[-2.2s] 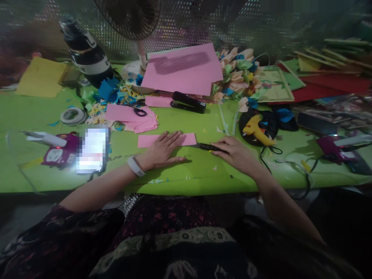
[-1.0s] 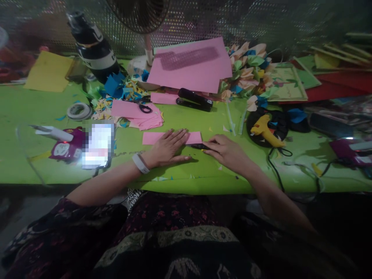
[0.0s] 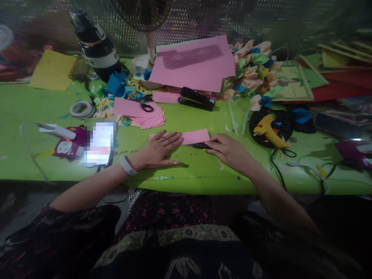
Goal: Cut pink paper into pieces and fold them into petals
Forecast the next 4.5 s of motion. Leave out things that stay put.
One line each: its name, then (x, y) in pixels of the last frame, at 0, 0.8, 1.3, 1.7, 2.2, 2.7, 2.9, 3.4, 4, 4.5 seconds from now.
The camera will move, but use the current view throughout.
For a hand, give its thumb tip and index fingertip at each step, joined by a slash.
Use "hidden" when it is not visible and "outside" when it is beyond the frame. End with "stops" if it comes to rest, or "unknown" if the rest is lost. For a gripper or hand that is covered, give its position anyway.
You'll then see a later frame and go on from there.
yellow and black utility knife: (206, 146) (201, 146) (193, 145) (189, 147) (188, 148) (184, 149) (184, 149) (175, 147) (201, 148) (231, 134)
folded pink paper strip: (181, 139) (179, 139) (177, 138) (177, 139) (178, 139) (178, 139) (178, 139) stops
pink paper strip: hidden hidden hidden hidden hidden hidden hidden (196, 137) (189, 139) (183, 140)
left hand: (178, 165)/(186, 139) (170, 162)/(177, 135) (165, 167)/(171, 139) (165, 168)/(171, 138) (153, 153)/(161, 138) (153, 155)/(161, 139) (153, 155)/(161, 136) (152, 157)/(159, 134) (156, 158)/(160, 144) (159, 148)/(158, 142)
right hand: (208, 149)/(202, 144) (205, 151)/(198, 145) (196, 149)/(191, 145) (192, 151)/(188, 145) (193, 152)/(187, 146) (186, 153)/(181, 148) (188, 152)/(182, 148) (177, 151)/(174, 146) (202, 151)/(195, 145) (224, 136)/(222, 131)

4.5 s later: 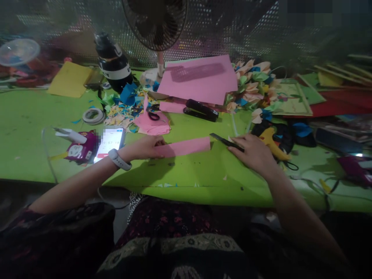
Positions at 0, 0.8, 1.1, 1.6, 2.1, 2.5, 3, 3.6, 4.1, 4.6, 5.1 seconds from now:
black stapler: (201, 110) (200, 106) (198, 108) (207, 102) (211, 99) (212, 102) (199, 109) (193, 107) (200, 110) stops
folded pink paper strip: (179, 148) (178, 113) (176, 113) (176, 110) (176, 111) (176, 108) (174, 99) (168, 99) (179, 138) (177, 160) (184, 130)
pink paper strip: (187, 149) (188, 114) (184, 115) (184, 112) (184, 112) (185, 109) (172, 108) stops
left hand: (164, 155)/(163, 149) (169, 117)/(167, 115) (164, 116)/(163, 114) (163, 113)/(161, 111) (169, 110)/(169, 102) (168, 104)/(161, 106) (165, 91)/(156, 98) (155, 88)/(159, 86) (174, 137)/(175, 133) unknown
right hand: (227, 146)/(225, 141) (203, 111)/(201, 106) (199, 115)/(196, 109) (207, 108)/(204, 103) (213, 105)/(210, 96) (214, 107)/(211, 98) (202, 113)/(198, 106) (190, 114)/(187, 101) (189, 135)/(176, 128) (180, 153)/(170, 151) (187, 145)/(184, 143)

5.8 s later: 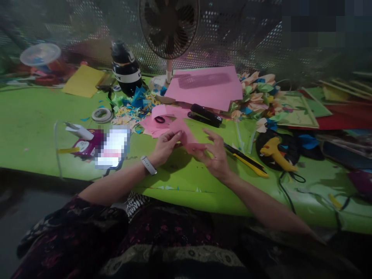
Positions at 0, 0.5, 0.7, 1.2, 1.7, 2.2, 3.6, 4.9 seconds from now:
folded pink paper strip: (186, 136) (194, 145) (193, 144) (196, 152) (195, 154) (195, 153) (188, 134) (186, 139)
left hand: (185, 132)/(183, 135) (194, 143)/(195, 146) (195, 141)/(191, 148) (200, 152)/(199, 149) (201, 147)/(188, 156) (199, 147)/(189, 156) (195, 150)/(194, 146) (190, 136)/(183, 139)
right hand: (193, 151)/(193, 149) (194, 146)/(197, 135) (195, 144)/(199, 133) (199, 141)/(200, 146) (197, 143)/(198, 145) (198, 143)/(198, 144) (190, 148)/(196, 153) (190, 149)/(196, 156)

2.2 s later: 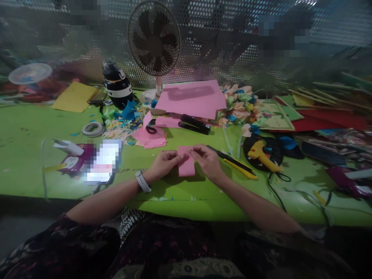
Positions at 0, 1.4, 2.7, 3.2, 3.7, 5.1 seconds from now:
folded pink paper strip: (186, 161) (179, 143) (177, 148) (178, 151) stops
left hand: (189, 155)/(181, 164) (186, 159)/(185, 154) (180, 145)/(174, 148) (181, 145)/(176, 149) (183, 149)/(180, 147) (183, 149)/(179, 149)
right hand: (188, 151)/(189, 152) (181, 156)/(188, 161) (181, 157)/(188, 164) (180, 157)/(184, 161) stops

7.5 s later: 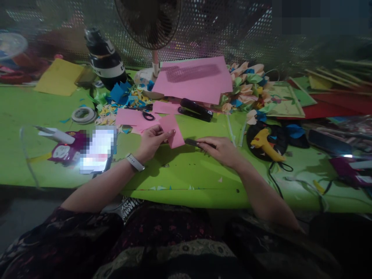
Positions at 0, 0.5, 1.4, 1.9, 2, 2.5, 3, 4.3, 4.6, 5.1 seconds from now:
yellow and black utility knife: (205, 145) (205, 145) (201, 147) (199, 149) (199, 149) (199, 149) (198, 150) (210, 143) (222, 146) (222, 146)
folded pink paper strip: (173, 132) (174, 132) (177, 136) (178, 138) (178, 138) (178, 137) (178, 137) (175, 133) (178, 138) (181, 141)
left hand: (177, 132)/(171, 130) (177, 132)/(172, 129) (180, 136)/(176, 133) (181, 138)/(178, 135) (181, 138)/(178, 135) (180, 137)/(177, 132) (180, 136)/(177, 132) (177, 132)/(173, 131) (182, 137)/(175, 138) (182, 137)/(176, 140)
right hand: (198, 144)/(192, 143) (199, 144)/(193, 143) (193, 146)/(189, 146) (191, 149)/(187, 148) (191, 149)/(187, 148) (191, 149)/(187, 149) (190, 150)/(187, 151) (204, 141)/(206, 139) (193, 147)/(187, 140) (190, 153)/(180, 151)

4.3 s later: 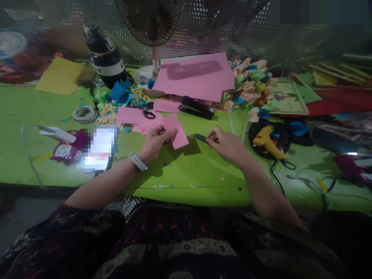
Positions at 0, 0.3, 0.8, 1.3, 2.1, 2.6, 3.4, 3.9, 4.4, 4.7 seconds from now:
yellow and black utility knife: (212, 142) (225, 144) (225, 144) (225, 144) (225, 144) (219, 138) (223, 146) stops
folded pink paper strip: (176, 132) (180, 137) (182, 139) (182, 140) (175, 134) (168, 129) (182, 138) (190, 143) stops
small pink paper piece: hidden hidden hidden hidden (187, 139) (189, 130) stops
left hand: (179, 130)/(174, 130) (183, 135)/(177, 136) (184, 135)/(177, 138) (184, 135)/(174, 139) (178, 128)/(170, 131) (168, 119)/(163, 124) (185, 134)/(178, 138) (189, 144)/(190, 145) stops
right hand: (206, 140)/(207, 138) (195, 145)/(188, 138) (191, 151)/(182, 149) (190, 150)/(186, 151) (186, 140)/(191, 146) (209, 139)/(212, 137) (187, 151)/(182, 150) (191, 140)/(192, 142) (192, 138)/(193, 137) (192, 138)/(192, 141)

